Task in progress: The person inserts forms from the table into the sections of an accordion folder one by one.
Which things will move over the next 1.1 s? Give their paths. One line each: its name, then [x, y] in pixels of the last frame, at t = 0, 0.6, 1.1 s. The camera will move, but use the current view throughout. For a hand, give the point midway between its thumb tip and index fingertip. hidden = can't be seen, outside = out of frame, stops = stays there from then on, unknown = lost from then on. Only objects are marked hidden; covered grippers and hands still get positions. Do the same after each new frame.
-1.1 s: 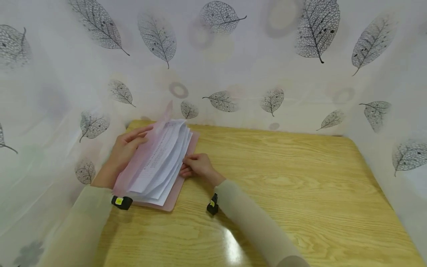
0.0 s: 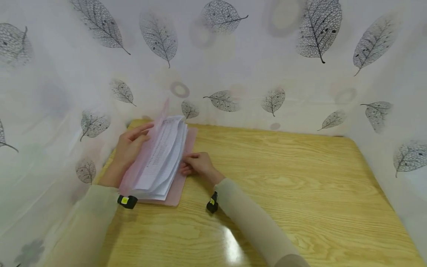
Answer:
left hand: [149, 129] [167, 139] unknown
right hand: [182, 160] [199, 156] unknown

